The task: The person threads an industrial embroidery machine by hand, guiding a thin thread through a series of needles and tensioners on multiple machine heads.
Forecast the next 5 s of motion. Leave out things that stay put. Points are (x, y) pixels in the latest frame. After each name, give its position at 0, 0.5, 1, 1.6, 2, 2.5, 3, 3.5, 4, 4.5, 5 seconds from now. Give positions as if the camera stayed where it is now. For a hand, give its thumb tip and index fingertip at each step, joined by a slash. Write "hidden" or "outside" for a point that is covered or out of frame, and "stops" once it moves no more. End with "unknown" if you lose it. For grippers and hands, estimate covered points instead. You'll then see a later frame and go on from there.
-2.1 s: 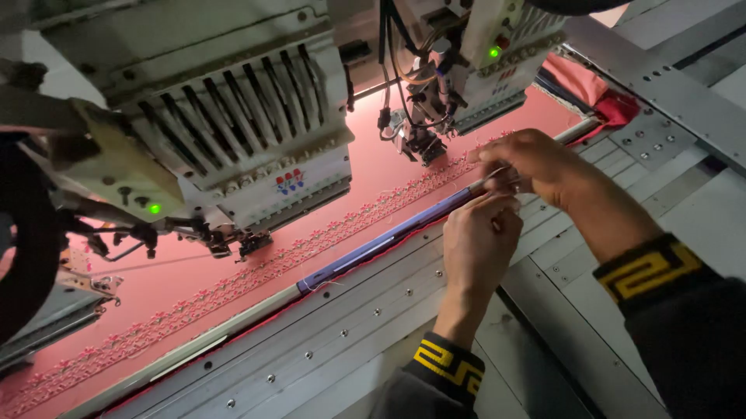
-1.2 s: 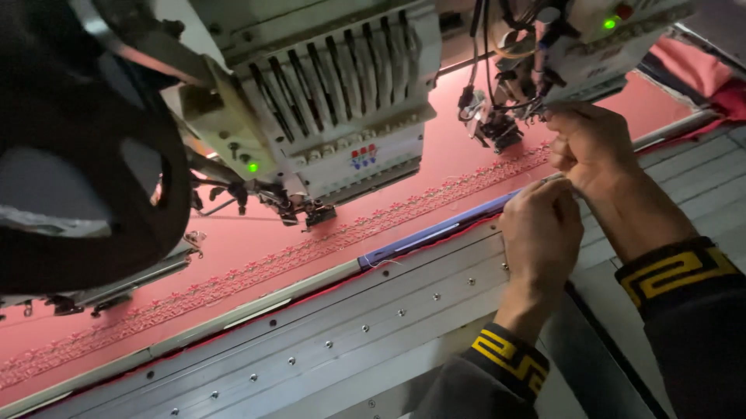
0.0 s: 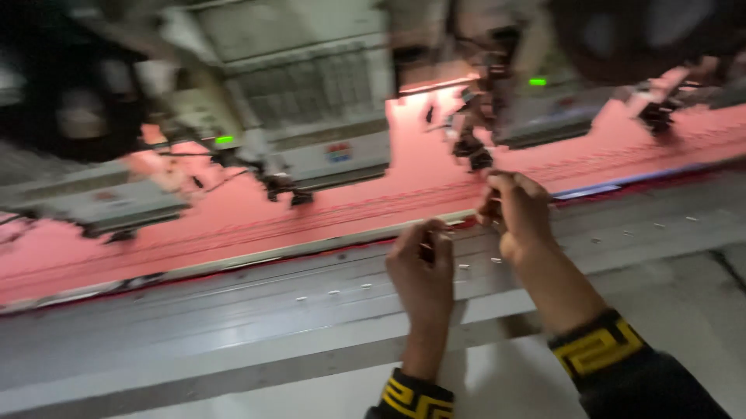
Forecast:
wisp of loose pink thread ends: (450, 227) (310, 267) (257, 284) (257, 287) (253, 275) (262, 265) (256, 264) (255, 276) (255, 277) (254, 278) (196, 296)
left hand: (436, 234)/(445, 229) (288, 271)/(290, 266) (230, 295)/(233, 289) (224, 307)/(235, 301) (197, 306)/(206, 300) (190, 290)/(201, 287) (219, 263)/(226, 264) (255, 275)/(262, 270) (233, 293)/(247, 295) (225, 284)/(240, 289) (168, 304)/(182, 294)
right hand: (491, 178)/(486, 174) (331, 241)/(328, 238) (288, 256)/(285, 250) (281, 234)/(276, 247) (305, 203)/(292, 212) (307, 198)/(306, 205) (278, 235)/(284, 236) (256, 268)/(250, 269) (251, 217)/(247, 215) (258, 209)/(256, 205) (220, 249)/(212, 240)

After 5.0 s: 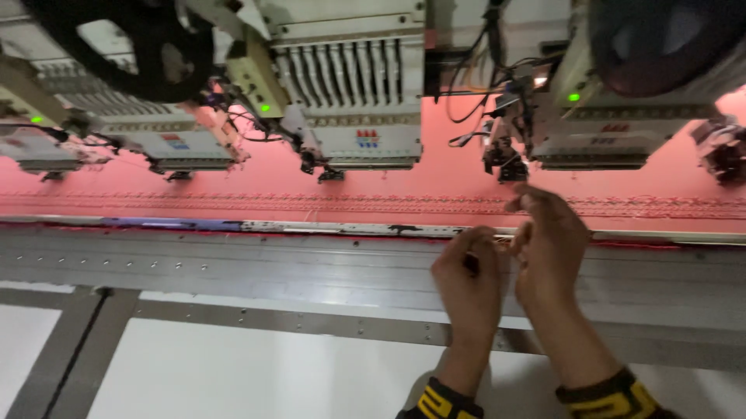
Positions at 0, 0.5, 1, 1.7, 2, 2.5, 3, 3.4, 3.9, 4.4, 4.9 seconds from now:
wisp of loose pink thread ends: (501, 241) (448, 242) (413, 225) (416, 227) (414, 226) (385, 243) (351, 221) (339, 211) (344, 203) stops
left hand: (486, 242)/(498, 236) (438, 259)/(449, 246) (403, 245)/(413, 235) (406, 236)/(416, 230) (406, 237)/(416, 228) (362, 237)/(376, 229) (329, 220)/(336, 213) (316, 221)/(321, 212) (315, 213)/(319, 208) stops
right hand: (531, 200)/(518, 189) (454, 191)/(451, 199) (435, 178)/(444, 181) (438, 185)/(439, 197) (440, 169)/(442, 173) (401, 214)/(398, 205) (366, 198)/(366, 196) (359, 179)/(372, 177) (370, 170)/(384, 169) (356, 183)/(362, 188) (360, 171)/(371, 168)

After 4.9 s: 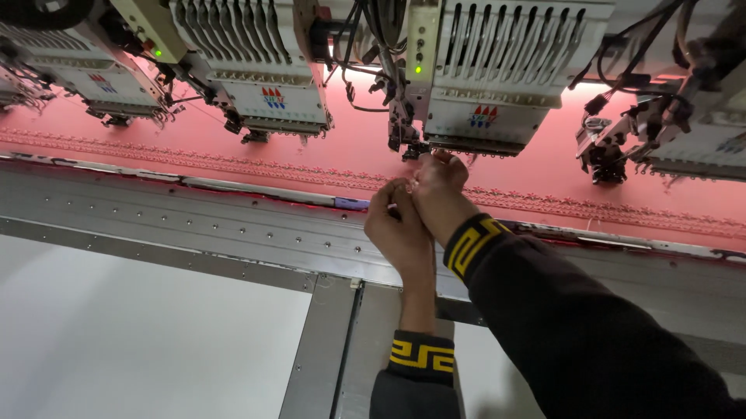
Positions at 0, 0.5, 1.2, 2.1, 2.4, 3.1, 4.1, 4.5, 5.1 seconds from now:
left hand: (399, 188)/(403, 182) (394, 188)/(400, 182) (401, 191)/(408, 182) (397, 190)/(405, 183) (400, 189)/(407, 183) (438, 223)/(435, 218) outside unknown
right hand: (421, 155)/(432, 153) (421, 155)/(422, 161) (429, 162)/(430, 168) (437, 156)/(438, 148) (456, 167)/(461, 154) (496, 241)/(490, 204) outside unknown

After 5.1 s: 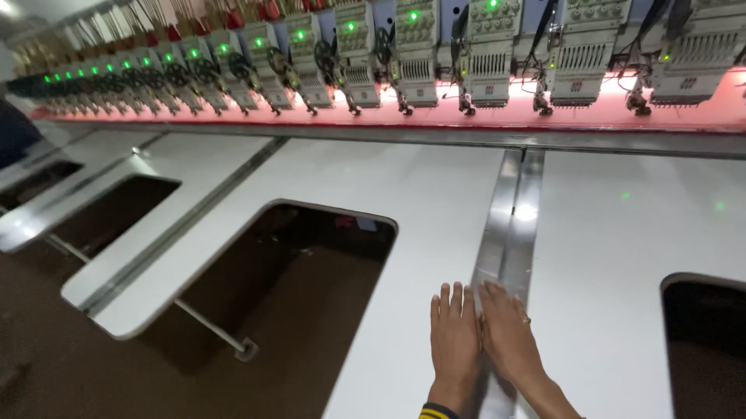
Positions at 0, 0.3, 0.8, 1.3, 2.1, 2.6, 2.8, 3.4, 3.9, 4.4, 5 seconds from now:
left hand: (475, 313)/(467, 286) (388, 354)/(383, 323) (323, 294)/(316, 266) (339, 215)/(337, 196) (433, 133)/(432, 117) (457, 116)/(461, 111) (455, 117)/(460, 114) (455, 121)/(460, 117) (454, 118)/(460, 115) (454, 116)/(460, 113) (459, 110)/(463, 113)
right hand: (482, 313)/(479, 287) (401, 353)/(402, 323) (337, 301)/(349, 274) (362, 235)/(379, 216) (440, 141)/(448, 131) (475, 112)/(476, 113) (482, 109)/(475, 111) (479, 111)/(477, 111) (479, 103)/(479, 106) (475, 96)/(476, 95) (487, 108)/(486, 105)

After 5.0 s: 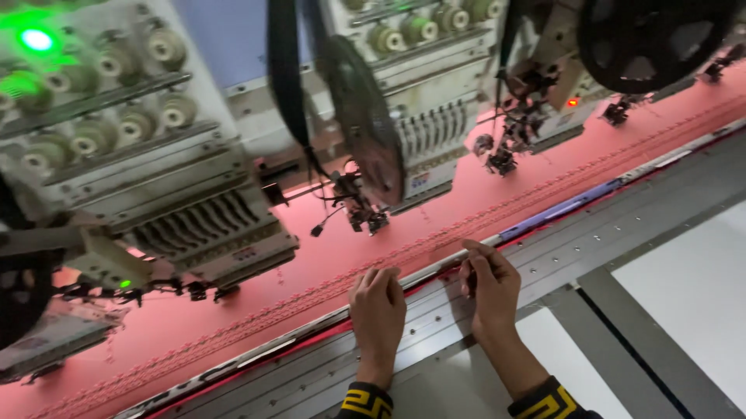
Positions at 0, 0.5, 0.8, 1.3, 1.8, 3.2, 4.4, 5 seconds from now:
long thin pink embroidery thread: hidden hidden hidden hidden (485, 144) (490, 162) (513, 173) (514, 177)
left hand: (393, 276)/(400, 275) (462, 268)/(463, 261) (465, 257)/(470, 251) (489, 183)/(494, 181) (479, 159)/(480, 156) (483, 163)/(486, 162) (510, 192)/(519, 186) (511, 181)/(508, 190)
right hand: (473, 254)/(463, 246) (526, 266)/(515, 263) (532, 270)/(518, 265) (525, 178)/(521, 169) (500, 127)/(499, 126) (497, 163)/(493, 163) (515, 154)/(507, 161) (514, 178)/(530, 185)

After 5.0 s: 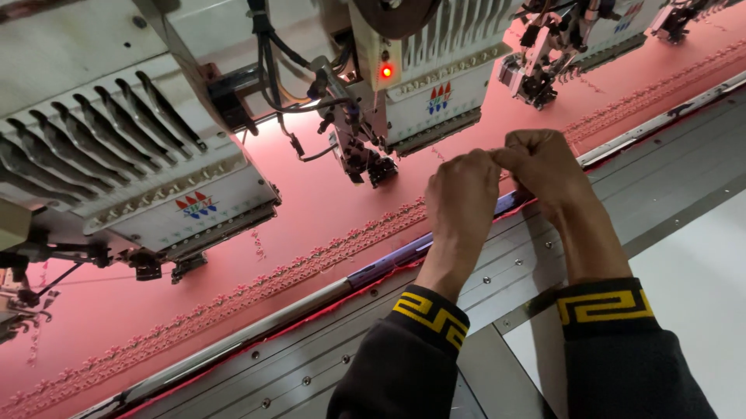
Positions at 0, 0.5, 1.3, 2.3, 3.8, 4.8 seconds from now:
long thin pink embroidery thread: (492, 157) (497, 162) (477, 136) (518, 180) (474, 154) (468, 152)
left hand: (489, 164)/(485, 177) (482, 179)/(482, 191) (464, 162)/(464, 156) (487, 208)/(503, 194) (467, 157)/(461, 170) (460, 146)/(458, 170)
right hand: (493, 159)/(515, 168) (497, 151)/(508, 177) (490, 127)/(490, 128) (488, 136)/(488, 139) (481, 145)/(482, 154) (477, 154)/(475, 154)

